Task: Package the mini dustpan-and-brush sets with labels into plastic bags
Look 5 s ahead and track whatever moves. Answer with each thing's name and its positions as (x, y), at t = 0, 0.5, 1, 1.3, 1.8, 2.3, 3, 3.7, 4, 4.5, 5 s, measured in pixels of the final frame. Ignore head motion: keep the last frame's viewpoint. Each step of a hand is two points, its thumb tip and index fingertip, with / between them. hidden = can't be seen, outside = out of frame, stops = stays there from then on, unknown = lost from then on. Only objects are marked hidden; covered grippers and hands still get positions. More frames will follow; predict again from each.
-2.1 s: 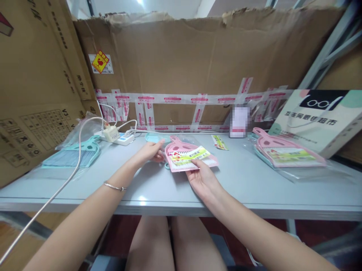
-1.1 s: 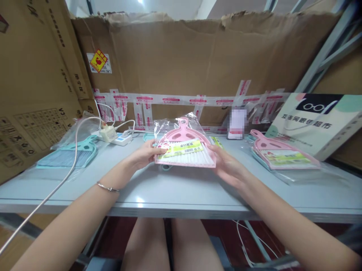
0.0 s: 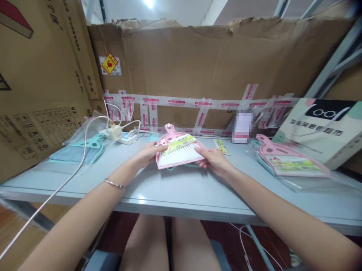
bagged pink dustpan-and-brush set: (178, 148) (177, 147) (182, 143) (183, 145) (182, 144) (182, 142) (185, 144) (180, 138) (180, 136) (260, 130) (278, 143)
left hand: (171, 147)/(169, 146) (169, 151)/(166, 143) (172, 155)/(168, 137) (169, 146)/(170, 140) (163, 147)/(157, 141) (163, 152)/(166, 144) (167, 147)/(160, 150) (166, 152)/(167, 147) (167, 151)/(168, 146) (167, 137)/(166, 143) (169, 139)/(167, 146)
right hand: (194, 149)/(196, 156) (194, 151)/(199, 156) (199, 146)/(203, 156) (201, 146)/(203, 151) (196, 151)/(196, 154) (200, 152)/(198, 143) (198, 146)/(208, 148) (195, 150)/(197, 146) (195, 147)/(198, 144) (276, 142)/(277, 139) unknown

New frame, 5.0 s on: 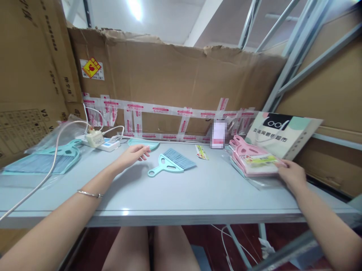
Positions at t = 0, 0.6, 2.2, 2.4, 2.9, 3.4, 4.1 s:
bagged pink dustpan-and-brush set: (242, 150) (257, 161) stops
teal mini dustpan: (145, 145) (144, 147) hidden (140, 140) (160, 154) (161, 156) (166, 156)
teal mini brush: (171, 162) (171, 162) (179, 164) (192, 158) (177, 146) (161, 154) (166, 153)
left hand: (152, 147)/(150, 153) (134, 142)/(136, 145) unknown

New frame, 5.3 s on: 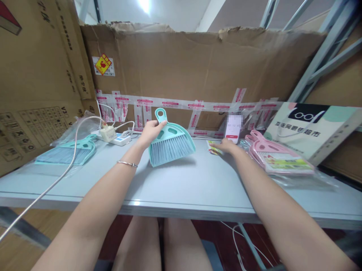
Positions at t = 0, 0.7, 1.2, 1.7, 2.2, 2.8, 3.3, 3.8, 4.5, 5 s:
teal mini dustpan: (171, 144) (172, 144) (179, 147) (179, 140) (178, 136) (181, 125) (188, 121) (200, 121) (183, 139) (171, 151)
teal mini brush: (170, 142) (170, 141) (178, 146) (177, 140) (176, 135) (178, 124) (185, 120) (198, 119) (180, 139) (168, 151)
yellow-green paper label: hidden (214, 143) (196, 130) (184, 144) (186, 138) (191, 129) (197, 125) (207, 122) (191, 139) (179, 148)
clear plastic bag: (77, 129) (77, 129) (77, 129) (77, 129) (77, 129) (77, 122) (98, 108) (157, 153) (147, 149) (142, 145)
left hand: (168, 122)/(163, 129) (165, 122)/(160, 129) (166, 132)/(169, 133) (165, 129)/(167, 132) (162, 126)/(163, 130) (83, 101)/(82, 101) (96, 115)/(97, 114) (152, 152)/(155, 147) (143, 138)/(143, 139) (149, 139)/(149, 142)

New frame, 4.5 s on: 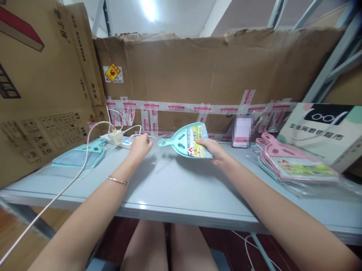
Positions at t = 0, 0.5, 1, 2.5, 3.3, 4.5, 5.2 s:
teal mini dustpan: (189, 142) (177, 154) (182, 147) (180, 138) (177, 151) (175, 145) (176, 144)
teal mini brush: (187, 142) (175, 154) (180, 145) (178, 136) (177, 150) (175, 143) (176, 142)
yellow-green paper label: (198, 143) (185, 152) (190, 147) (187, 145) (176, 146) (176, 141) (177, 150)
clear plastic bag: (154, 153) (149, 149) (157, 138) (175, 132) (177, 148) (175, 145) (176, 144)
left hand: (150, 142)/(150, 143) (156, 143)/(156, 145) (161, 146)/(164, 148) (179, 150)/(175, 143) (169, 146)/(170, 147) (167, 152)/(161, 137) (161, 146)/(159, 148)
right hand: (195, 142)/(193, 140) (183, 153)/(179, 152) (187, 149)/(184, 144) (187, 143)/(188, 142) (188, 150)/(187, 149) (190, 149)/(193, 157) (186, 155)/(183, 145)

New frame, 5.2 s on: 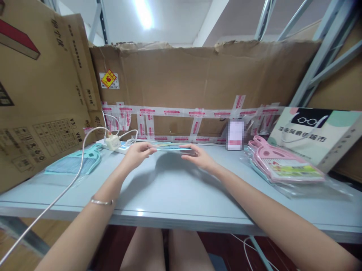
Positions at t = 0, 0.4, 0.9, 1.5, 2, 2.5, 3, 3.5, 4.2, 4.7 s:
teal mini dustpan: (171, 148) (176, 167) (183, 195) (184, 198) (190, 157) (180, 143) (177, 148) (177, 150) (175, 146) (180, 143)
teal mini brush: (171, 146) (176, 165) (182, 193) (183, 194) (189, 154) (180, 141) (177, 145) (177, 148) (173, 144) (177, 141)
yellow-green paper label: (171, 155) (169, 166) (177, 192) (181, 197) (193, 168) (180, 144) (178, 149) (179, 152) (174, 149) (177, 148)
clear plastic bag: (171, 148) (175, 168) (182, 196) (183, 198) (189, 158) (179, 143) (177, 149) (178, 152) (175, 154) (179, 146)
left hand: (156, 150)/(155, 152) (152, 181)/(155, 178) (148, 210)/(155, 207) (154, 212)/(150, 225) (156, 171)/(144, 171) (162, 154)/(164, 153) (162, 160)/(163, 158) (165, 150)/(163, 155) (165, 143)/(159, 148) (169, 145)/(167, 146)
right hand: (182, 159)/(179, 149) (197, 186)/(186, 182) (211, 210)/(213, 178) (209, 208)/(217, 221) (215, 177)/(228, 167) (195, 156)/(194, 147) (192, 157)/(191, 152) (192, 160)/(191, 155) (187, 165)/(188, 169) (190, 152)/(188, 155)

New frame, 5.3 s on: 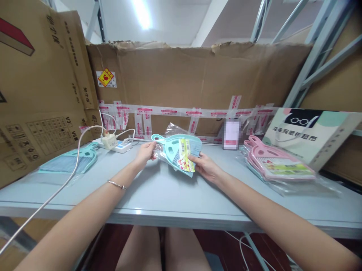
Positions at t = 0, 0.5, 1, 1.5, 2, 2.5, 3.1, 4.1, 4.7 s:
teal mini dustpan: (181, 153) (188, 157) (187, 159) (184, 151) (165, 150) (171, 161) (172, 159) (145, 139) (148, 152)
teal mini brush: (178, 151) (185, 155) (184, 157) (183, 148) (164, 147) (173, 157) (175, 155) (174, 153) (172, 159)
yellow-green paper label: (184, 156) (195, 151) (194, 155) (198, 148) (198, 155) stops
clear plastic bag: (169, 142) (126, 137) (81, 132) (77, 137) stops
right hand: (188, 156)/(189, 151) (195, 156)/(193, 152) (194, 159)/(193, 153) (194, 154)/(192, 150) (203, 146)/(210, 141) (164, 149)/(167, 147) (168, 147)/(169, 146) (174, 154)/(169, 155) (197, 149)/(190, 145)

